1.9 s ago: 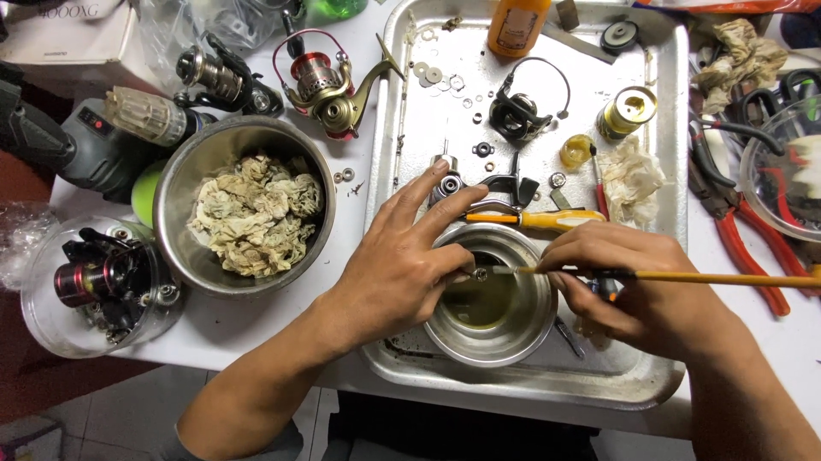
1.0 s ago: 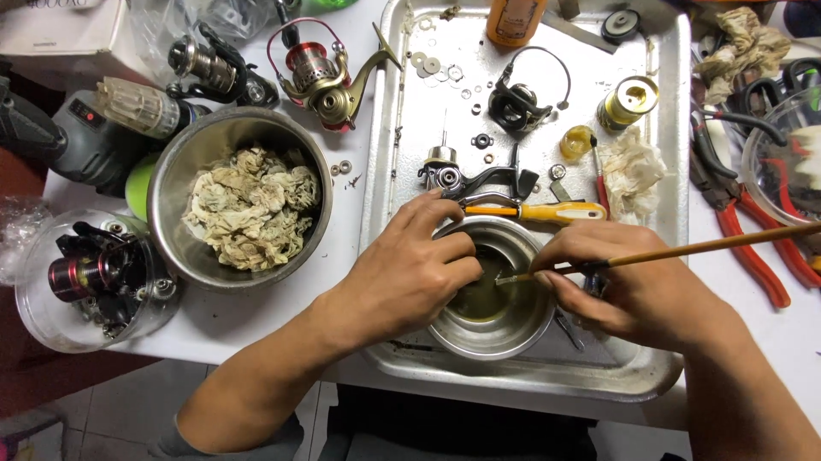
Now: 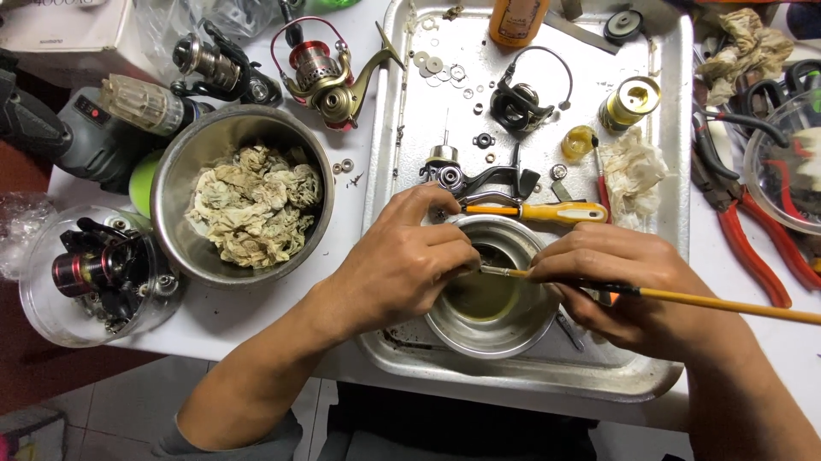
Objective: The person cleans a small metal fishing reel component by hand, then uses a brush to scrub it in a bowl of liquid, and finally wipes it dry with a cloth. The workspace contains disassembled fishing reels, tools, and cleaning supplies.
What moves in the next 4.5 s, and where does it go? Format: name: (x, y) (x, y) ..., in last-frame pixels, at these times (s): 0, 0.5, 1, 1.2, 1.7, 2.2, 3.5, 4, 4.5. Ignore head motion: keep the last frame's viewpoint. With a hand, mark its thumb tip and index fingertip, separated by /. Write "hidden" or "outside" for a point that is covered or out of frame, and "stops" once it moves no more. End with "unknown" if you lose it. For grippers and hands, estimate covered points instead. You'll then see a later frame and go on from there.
long yellow-handled paintbrush: (661, 295) (674, 293) (704, 261) (697, 265) (713, 266) (754, 265) (652, 268) (704, 275) (696, 256)
small metal reel component: (482, 266) (487, 267) (493, 266) (497, 267) hidden hidden (504, 276) (493, 261) (489, 260)
left hand: (468, 261)/(470, 261) (472, 259)/(478, 259) (477, 263)/(479, 263) (476, 264)/(477, 269) (479, 267)/(466, 278) (501, 278)/(483, 282) (493, 289)/(502, 263) (483, 265)/(483, 250) (482, 261)/(483, 253)
right hand: (556, 285)/(533, 279) (566, 287)/(539, 280) (594, 266)/(567, 266) (591, 267)/(563, 268) (597, 271)/(574, 272) (625, 272)/(599, 270) (525, 285)/(525, 284) (566, 283)/(558, 267) (563, 266)/(547, 259)

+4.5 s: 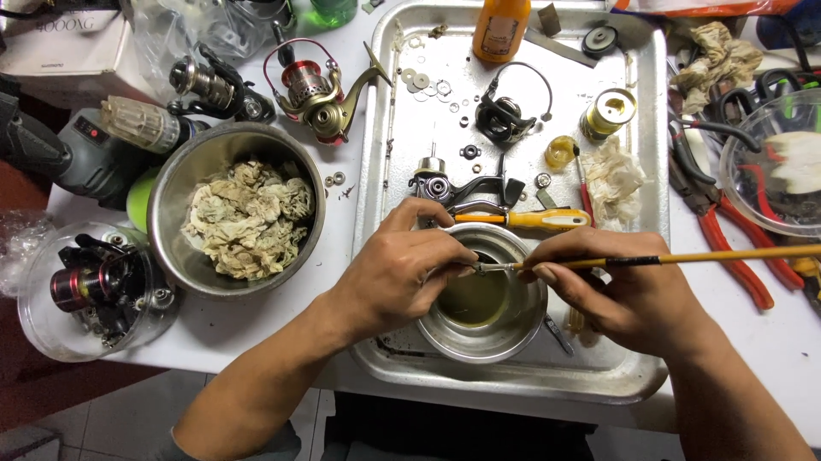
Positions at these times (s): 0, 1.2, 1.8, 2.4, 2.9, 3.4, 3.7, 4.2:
long yellow-handled paintbrush: (670, 259) (655, 271) (633, 270) (624, 208) (646, 280) (635, 176) (651, 171) (656, 285)
small metal reel component: (476, 268) (478, 274) (479, 284) (487, 281) (477, 278) (480, 272) (482, 268) (485, 262)
left hand: (469, 268)/(470, 261) (471, 279)/(470, 270) (480, 288)/(479, 279) (478, 283)/(471, 285) (460, 270)/(464, 268) (490, 283)/(478, 289) (491, 285)/(485, 287) (472, 259)/(472, 264)
right hand: (545, 272)/(531, 265) (528, 279)/(529, 273) (515, 286)/(525, 278) (510, 258)/(506, 269) (517, 278)/(504, 277) (526, 241)/(525, 264) (540, 232)/(533, 258) (525, 268)/(511, 262)

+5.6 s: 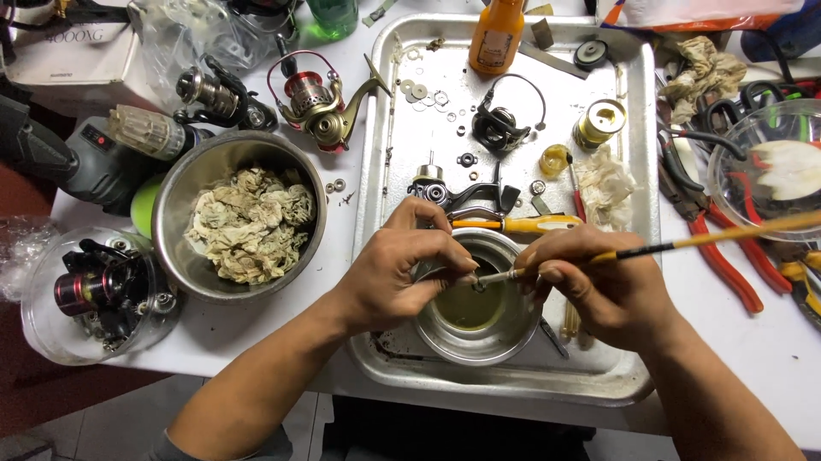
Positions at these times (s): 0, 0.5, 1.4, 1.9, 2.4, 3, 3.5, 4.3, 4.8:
long yellow-handled paintbrush: (677, 243) (656, 194) (690, 214) (630, 232) (624, 282) (612, 301) (611, 300) (655, 259) (639, 290)
small metal reel component: (472, 282) (474, 276) (478, 266) (474, 277) (471, 288) hidden hidden (479, 277) (477, 276)
left hand: (466, 272)/(467, 272) (476, 279)/(479, 285) (467, 273)/(470, 261) (475, 269)/(467, 271) (472, 267)/(462, 271) (468, 272)/(459, 270) (469, 269)/(458, 271) (469, 270)/(452, 271) (463, 271)/(451, 272)
right hand: (538, 266)/(525, 272) (543, 240)/(535, 263) (572, 239)/(553, 252) (506, 277)/(504, 272) (504, 291)/(503, 284) (501, 292)/(496, 285) (500, 295)/(492, 288) (533, 277)/(528, 274) (518, 288)/(522, 280)

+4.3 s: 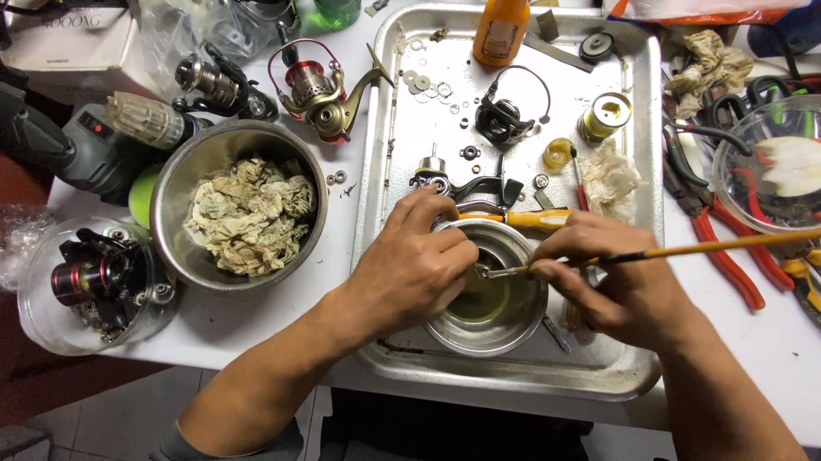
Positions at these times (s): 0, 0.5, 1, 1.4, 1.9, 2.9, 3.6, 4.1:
long yellow-handled paintbrush: (661, 252) (643, 283) (647, 271) (630, 300) (676, 241) (642, 252) (715, 234) (668, 72)
right hand: (536, 270)/(532, 268) (521, 281)/(525, 273) (530, 278)/(531, 275) (516, 278)/(522, 278) (550, 255)/(540, 261) (525, 264)/(527, 267) (582, 243)/(580, 250) (656, 137)/(710, 158)

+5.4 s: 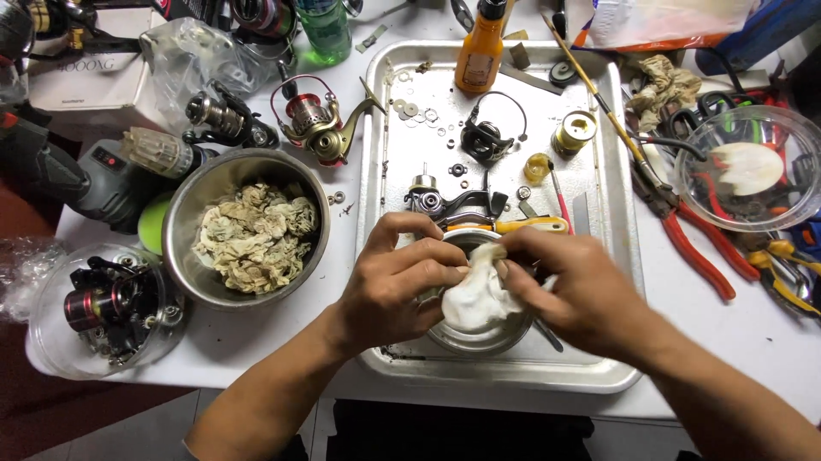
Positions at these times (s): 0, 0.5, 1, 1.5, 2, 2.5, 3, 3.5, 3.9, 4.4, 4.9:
crumpled white stained tissue: (480, 295) (480, 284) (531, 254) (483, 277) (483, 265) (524, 263) (520, 270) (487, 263) (501, 263) (515, 264) (508, 280)
left hand: (473, 283)/(459, 276) (468, 266)/(465, 280) (467, 269)/(460, 264) (473, 277)/(464, 268) (471, 272)/(470, 262) (470, 269)/(475, 259) (475, 280)/(482, 262) (475, 273)/(478, 264) (476, 281)/(484, 275) (463, 250)/(450, 235) (474, 268)/(455, 253)
right hand: (502, 269)/(494, 261) (492, 254)/(507, 291) (551, 225)/(558, 247) (501, 290)/(493, 269) (495, 272)/(490, 258) (508, 273)/(510, 245) (491, 289)/(496, 259) (492, 287)/(488, 273) (492, 286)/(491, 276) (518, 260)/(514, 242) (490, 281)/(499, 263)

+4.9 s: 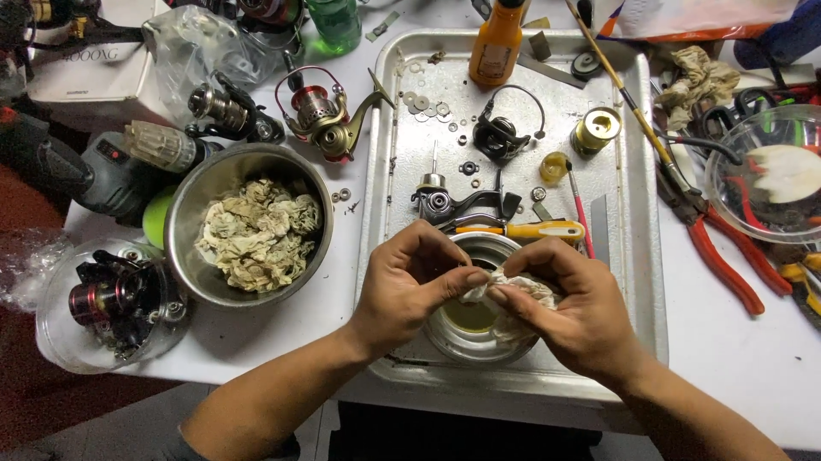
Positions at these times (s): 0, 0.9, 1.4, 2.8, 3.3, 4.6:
small metal reel component: (479, 271) (490, 276) (488, 281) (489, 272) (486, 287) (491, 292)
crumpled white stained tissue: (516, 297) (526, 298) (543, 285) (496, 272) (506, 274) (498, 292)
left hand: (480, 280)/(460, 263) (477, 280)/(471, 280) (471, 285)/(467, 285) (484, 286)/(479, 275) (496, 305)/(497, 265) (486, 310)/(491, 285)
right hand: (497, 292)/(507, 273) (517, 275)/(504, 260) (546, 260)/(524, 249) (496, 287)/(495, 269) (506, 282)/(513, 280) (500, 317)/(500, 295)

